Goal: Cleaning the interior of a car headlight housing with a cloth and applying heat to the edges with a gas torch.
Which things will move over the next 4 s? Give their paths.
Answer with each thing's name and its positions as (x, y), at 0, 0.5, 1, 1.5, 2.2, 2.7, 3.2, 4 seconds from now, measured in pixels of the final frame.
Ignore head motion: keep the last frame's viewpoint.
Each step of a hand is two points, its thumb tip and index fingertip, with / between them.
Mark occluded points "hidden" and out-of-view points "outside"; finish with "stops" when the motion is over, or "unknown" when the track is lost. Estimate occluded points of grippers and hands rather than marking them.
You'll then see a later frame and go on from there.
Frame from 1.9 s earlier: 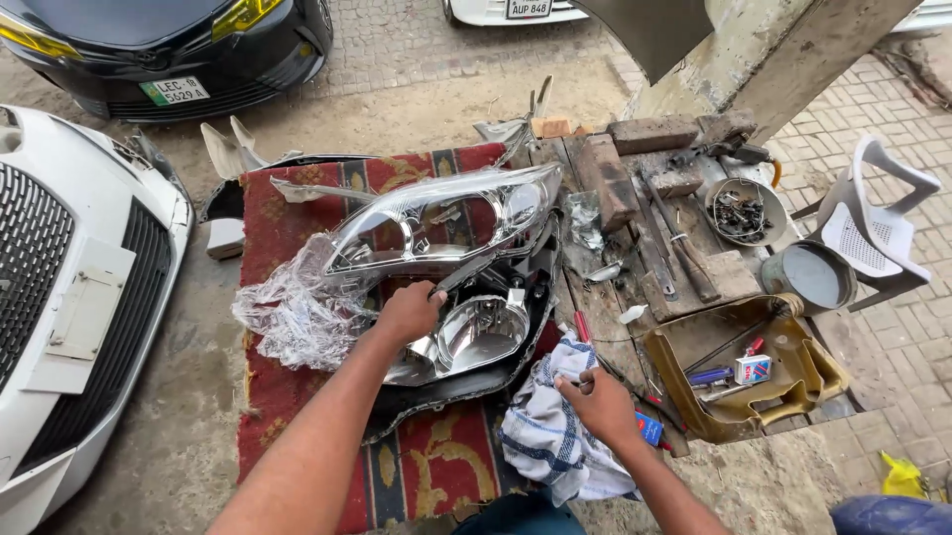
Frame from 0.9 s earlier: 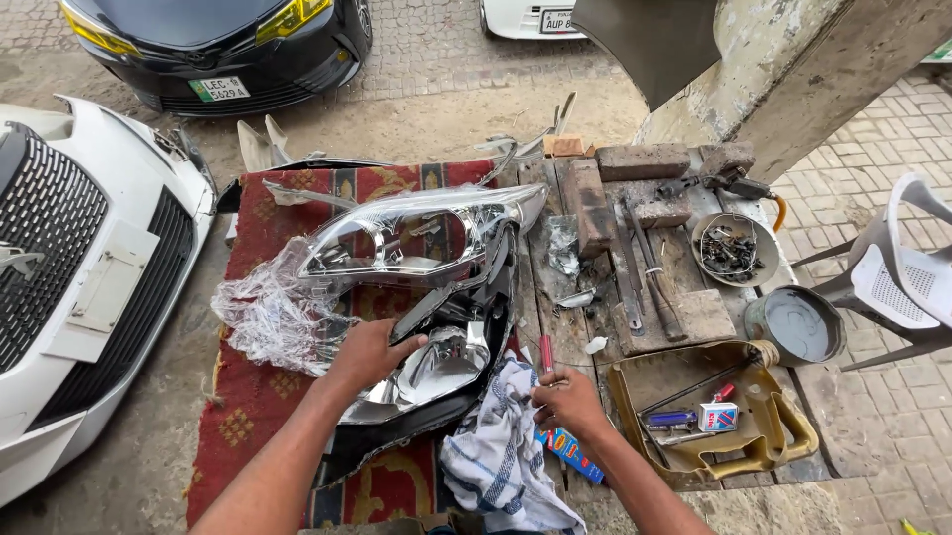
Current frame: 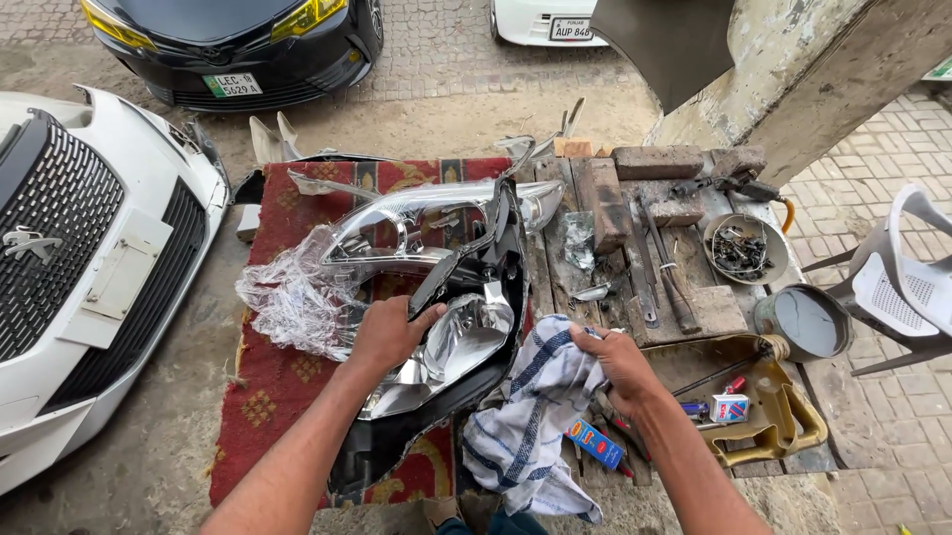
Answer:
black headlight housing with chrome reflector: (443, 345) (436, 352) (436, 356) (439, 344) (448, 326) (448, 325) (441, 332) (456, 340)
white cloth with blue stripes: (533, 416) (534, 416) (513, 416) (515, 414) (511, 413) (509, 424) (534, 412) (516, 399)
left hand: (446, 305)/(413, 313) (433, 306)/(400, 340) (453, 318)/(412, 344) (454, 300)/(411, 330) (455, 287)/(417, 322) (457, 287)/(420, 316) (435, 296)/(403, 307) (460, 316)/(424, 342)
right hand: (568, 332)/(568, 339) (569, 328)/(567, 340) (448, 413)/(464, 359) (454, 386)/(469, 347) (461, 381)/(465, 352) (485, 389)/(480, 384) (566, 348)/(624, 299) (441, 331)/(455, 311)

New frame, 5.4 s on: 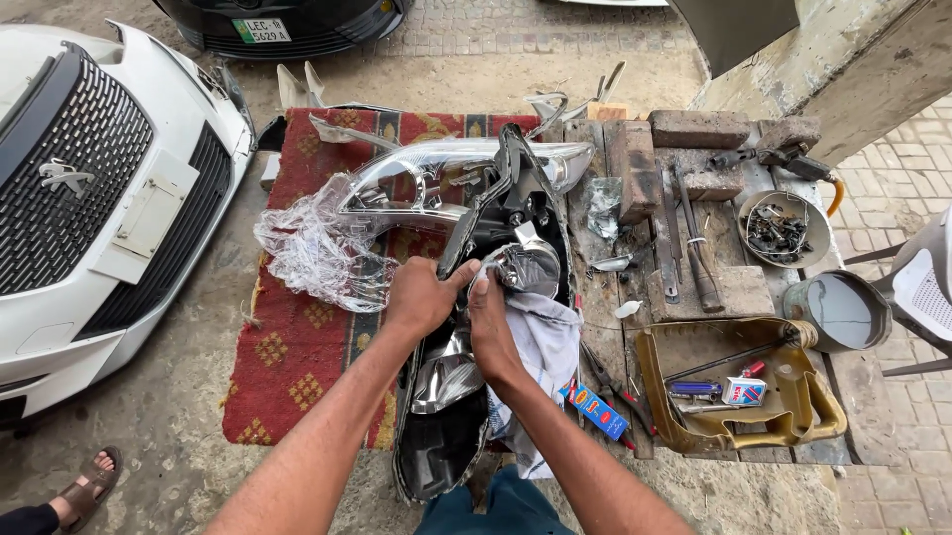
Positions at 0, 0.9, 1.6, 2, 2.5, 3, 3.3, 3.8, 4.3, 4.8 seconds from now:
black headlight housing with chrome reflector: (479, 302) (481, 298) (473, 296) (469, 297) (472, 296) (475, 294) (476, 291) (482, 291) (478, 293) (497, 282)
white cloth with blue stripes: (535, 364) (541, 361) (547, 365) (527, 384) (537, 368) (534, 377) (535, 375) (535, 376) (540, 378) (552, 360)
left hand: (480, 268)/(444, 295) (470, 264)/(443, 293) (464, 244)/(426, 275) (458, 247)/(408, 265) (469, 247)/(432, 274) (469, 238)/(439, 267) (480, 245)/(440, 272) (483, 243)/(445, 271) (476, 243)/(444, 264) (468, 232)/(449, 266)
right hand: (482, 276)/(485, 269) (456, 289)/(488, 283) (444, 327)/(485, 285) (480, 359)/(465, 367) (461, 321)/(488, 292) (479, 323)/(493, 295) (482, 322)/(495, 301) (503, 327)/(504, 297) (510, 321)/(512, 292) (483, 313)/(495, 299)

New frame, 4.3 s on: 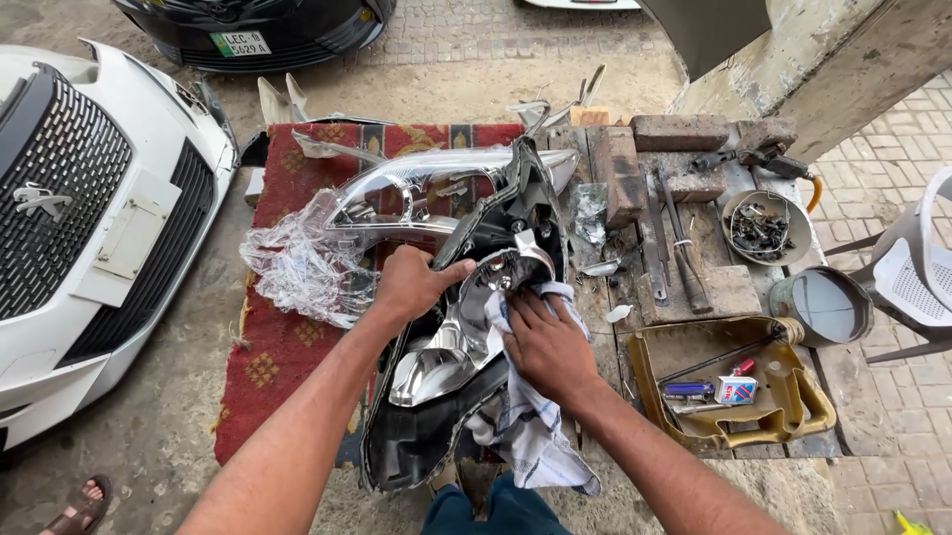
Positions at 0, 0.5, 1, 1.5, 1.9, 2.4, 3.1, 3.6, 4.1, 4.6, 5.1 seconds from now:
black headlight housing with chrome reflector: (470, 306) (489, 294) (493, 292) (487, 286) (490, 286) (495, 283) (479, 278) (493, 284) (498, 292) stops
white cloth with blue stripes: (535, 389) (547, 372) (540, 364) (538, 354) (541, 354) (544, 351) (541, 377) (541, 385) (545, 407) (544, 415) (544, 385)
left hand: (467, 257)/(435, 278) (458, 245)/(441, 280) (469, 242)/(425, 275) (452, 233)/(429, 274) (457, 238)/(434, 278) (456, 239)/(443, 272) (442, 236)/(421, 276) (460, 240)/(441, 277) (469, 250)/(450, 286) (475, 265)/(454, 296) (462, 252)/(440, 292)
right hand: (503, 333)/(504, 304) (476, 328)/(488, 312) (443, 342)/(459, 316) (455, 347)/(455, 320) (469, 337)/(458, 311) (456, 336)/(462, 306) (557, 283)/(547, 318) (470, 329)/(464, 307) (489, 321)/(471, 311) (499, 325)/(487, 330) (483, 334)/(463, 312)

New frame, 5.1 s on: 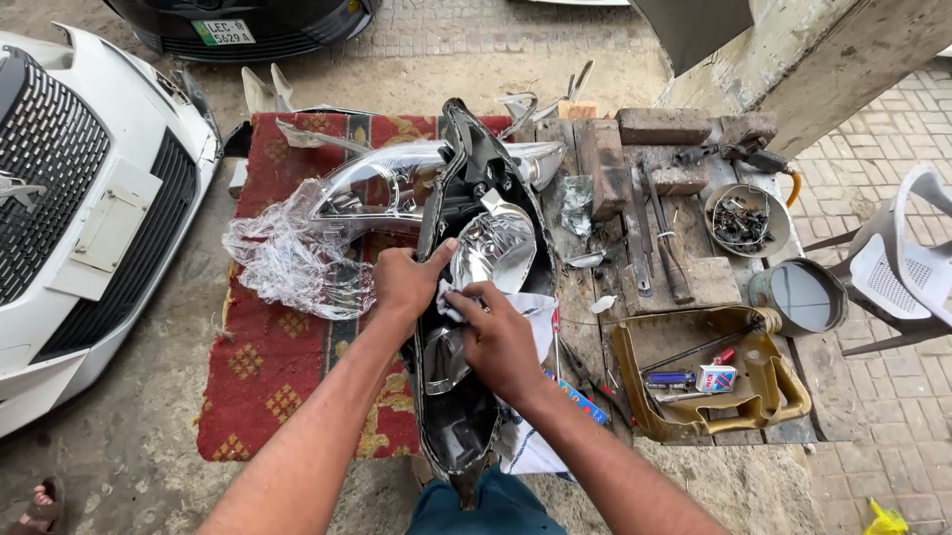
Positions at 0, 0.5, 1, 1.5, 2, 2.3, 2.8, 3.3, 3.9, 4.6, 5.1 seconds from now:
black headlight housing with chrome reflector: (479, 285) (477, 276) (481, 270) (483, 264) (468, 269) (469, 267) (459, 265) (477, 252) (470, 255) (484, 250) (483, 240)
white cloth with blue stripes: (528, 372) (521, 379) (522, 339) (525, 329) (557, 356) (549, 375) (553, 367) (522, 353) (514, 336) (517, 385) (510, 397)
left hand: (447, 241)/(425, 281) (447, 235)/(433, 273) (441, 232)/(432, 272) (442, 228)/(429, 272) (429, 226)/(410, 271) (429, 224)/(408, 269) (416, 229)/(399, 272) (441, 222)/(426, 260) (430, 227)/(417, 251) (445, 226)/(427, 243) (457, 224)/(428, 236)
right hand: (468, 321)/(448, 300) (507, 301)/(485, 272) (462, 336)/(473, 289) (472, 342)/(468, 298) (667, 253)/(656, 250) (582, 324)/(589, 329) (585, 308)/(586, 321) (463, 314)/(463, 302) (468, 339)/(459, 314) (498, 312)/(501, 284) (493, 320)/(491, 298)

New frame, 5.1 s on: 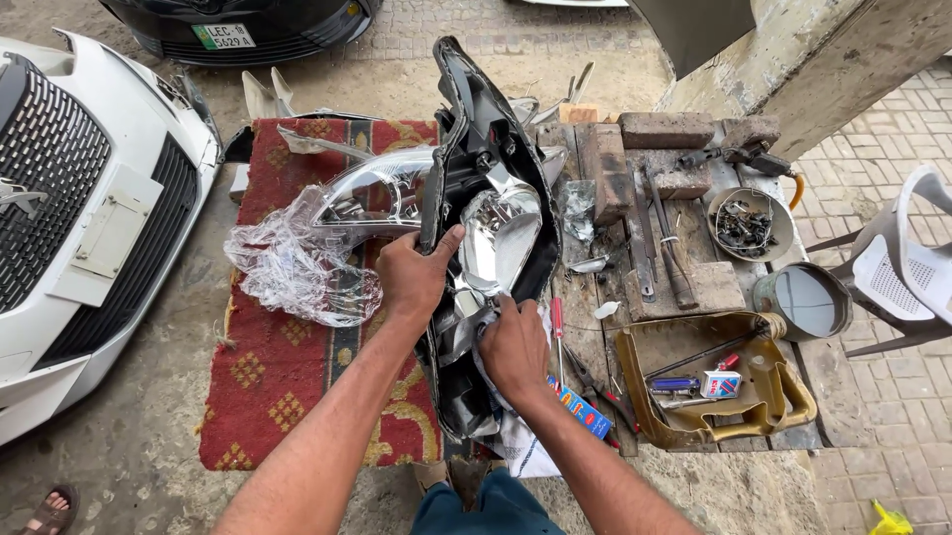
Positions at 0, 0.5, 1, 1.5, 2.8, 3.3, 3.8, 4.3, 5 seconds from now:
black headlight housing with chrome reflector: (486, 247) (478, 246) (487, 248) (487, 249) (491, 240) (489, 241) (470, 231) (470, 230) (455, 218)
white cloth with blue stripes: (515, 404) (526, 402) (517, 405) (519, 409) (530, 400) (521, 406) (526, 399) (514, 402) (535, 390)
left hand: (460, 231)/(431, 243) (442, 229)/(419, 242) (458, 236)/(433, 247) (453, 237)/(432, 249) (462, 237)/(438, 249) (461, 232)/(432, 241) (436, 218)/(417, 244) (438, 220)/(417, 244) (420, 204)/(385, 211)
right hand: (497, 327)/(495, 305) (525, 311)/(503, 295) (495, 314)/(494, 307) (499, 319)/(499, 308) (518, 292)/(517, 286) (504, 303)/(503, 293) (521, 318)/(514, 297) (486, 357)/(485, 347) (585, 341)/(582, 334)

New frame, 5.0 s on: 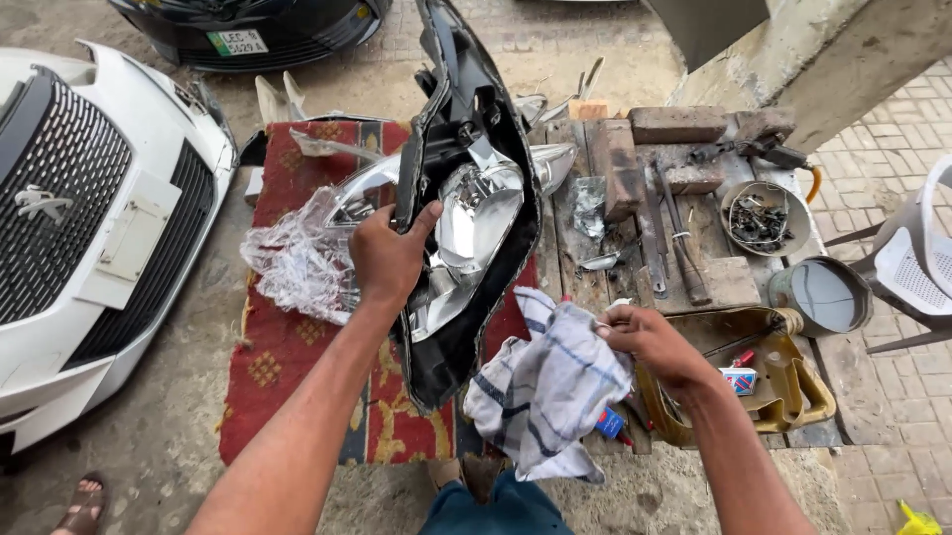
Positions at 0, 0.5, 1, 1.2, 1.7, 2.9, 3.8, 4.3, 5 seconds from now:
black headlight housing with chrome reflector: (466, 215) (475, 221) (477, 227) (475, 229) (495, 228) (506, 236) (472, 230) (476, 228) (481, 223)
white cloth with blue stripes: (547, 386) (505, 350) (526, 358) (510, 356) (522, 358) (526, 384) (545, 383) (526, 338) (526, 340)
left hand: (431, 202)/(397, 210) (447, 205)/(415, 221) (451, 211)/(419, 248) (443, 218)/(417, 238) (463, 208)/(433, 227) (460, 211)/(442, 244) (438, 205)/(413, 229) (454, 214)/(418, 231) (455, 217)/(435, 233)
right hand: (597, 337)/(594, 330) (479, 324)/(496, 288) (462, 369)/(471, 315) (477, 348)/(481, 303) (458, 359)/(469, 309) (504, 328)/(510, 318) (595, 348)/(591, 348) (507, 293)/(486, 293) (555, 266)/(479, 278)

